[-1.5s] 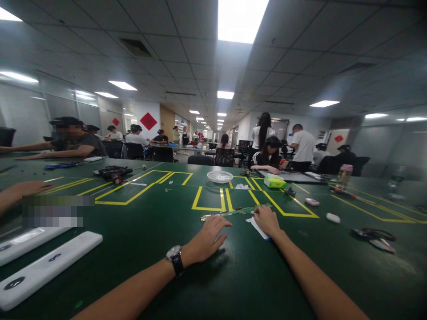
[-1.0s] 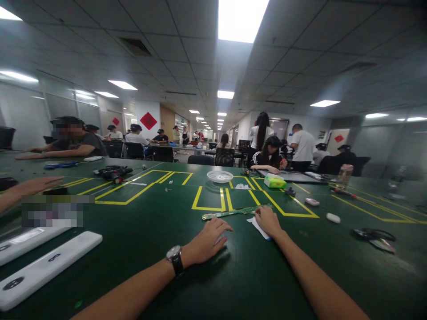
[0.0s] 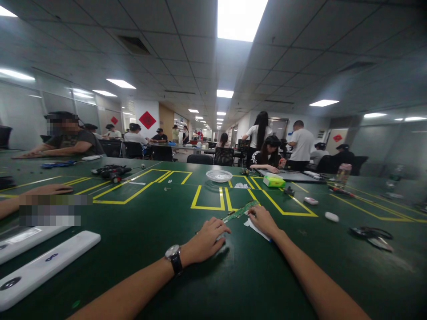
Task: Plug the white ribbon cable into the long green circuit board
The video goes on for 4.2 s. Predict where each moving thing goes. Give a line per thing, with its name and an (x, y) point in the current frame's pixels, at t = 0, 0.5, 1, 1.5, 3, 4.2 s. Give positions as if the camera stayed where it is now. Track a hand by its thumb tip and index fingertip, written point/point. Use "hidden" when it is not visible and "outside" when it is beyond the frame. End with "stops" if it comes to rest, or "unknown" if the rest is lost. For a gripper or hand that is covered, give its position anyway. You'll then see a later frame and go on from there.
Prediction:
long green circuit board: (232, 215) (235, 214) (230, 214) (232, 212) (219, 249) (207, 252)
white ribbon cable: (256, 228) (257, 226) (255, 228) (254, 223) (231, 235) (230, 239)
left hand: (226, 240)/(233, 235) (224, 238)/(230, 233) (224, 239)/(230, 234) (219, 236)/(221, 227) (218, 228)/(219, 216) (219, 232)/(222, 220)
right hand: (252, 214)/(251, 214) (255, 213)/(256, 214) (254, 214)/(254, 214) (256, 214)/(256, 214) (229, 229)/(225, 222) (226, 232)/(223, 224)

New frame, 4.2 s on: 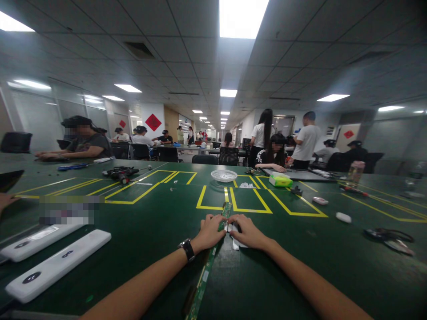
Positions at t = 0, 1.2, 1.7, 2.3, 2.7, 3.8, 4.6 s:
long green circuit board: (213, 252) (207, 246) (207, 245) (207, 245) (207, 248) (227, 224) (241, 214)
white ribbon cable: (236, 239) (241, 250) (240, 248) (244, 248) (249, 249) (259, 233) (256, 222)
left hand: (225, 232)/(228, 220) (223, 220)/(224, 205) (224, 220)/(225, 206) (225, 220)/(226, 206) (227, 224)/(230, 210) (217, 214)/(217, 205) (221, 223)/(225, 211)
right hand: (232, 232)/(228, 224) (231, 220)/(230, 226) (232, 218)/(233, 226) (233, 217)/(233, 225) (233, 220)/(232, 227) (249, 209)/(248, 216) (257, 214)/(257, 214)

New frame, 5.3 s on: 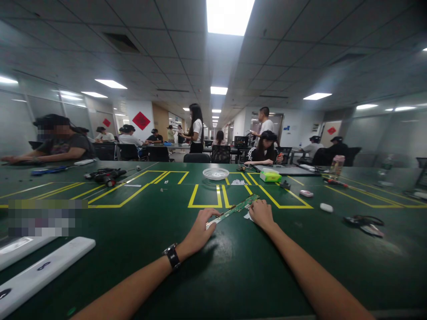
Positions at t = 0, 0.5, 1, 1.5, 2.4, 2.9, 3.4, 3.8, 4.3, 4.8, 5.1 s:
long green circuit board: (233, 211) (233, 210) (232, 211) (232, 212) (231, 214) (229, 213) (229, 213) (216, 242) (211, 248) (203, 244) (205, 242)
white ribbon cable: (248, 216) (248, 216) (248, 215) (248, 216) (248, 217) (246, 217) (245, 218) (255, 222) stops
left hand: (215, 223)/(222, 216) (217, 224)/(223, 218) (217, 224)/(223, 218) (218, 225)/(224, 220) (213, 219)/(219, 214) (211, 217)/(216, 213) (217, 232)/(221, 231) (217, 227)/(221, 228) (215, 228)/(218, 217) (212, 226)/(216, 208) (214, 224)/(215, 206)
right hand: (251, 207)/(252, 209) (251, 208)/(252, 209) (252, 208)/(252, 209) (252, 208)/(252, 208) (251, 209)/(251, 209) (250, 210)/(249, 209) (248, 210)/(247, 210) (229, 219)/(229, 214) (219, 234)/(214, 221) (222, 225)/(217, 215) (222, 220)/(221, 211)

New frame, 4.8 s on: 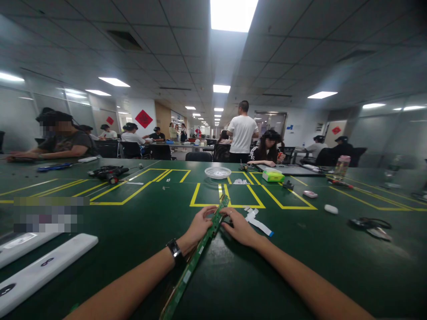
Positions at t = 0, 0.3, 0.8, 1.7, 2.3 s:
white ribbon cable: (258, 223) (258, 223) (258, 223) (243, 218) (249, 232)
left hand: (214, 225)/(218, 208) (216, 223)/(218, 205) (220, 215)/(222, 215) (215, 213)/(215, 218) (217, 214)/(217, 217)
right hand: (224, 224)/(220, 214) (224, 219)/(223, 210) (221, 224)/(219, 219) (243, 216)/(244, 212) (240, 220)/(240, 216)

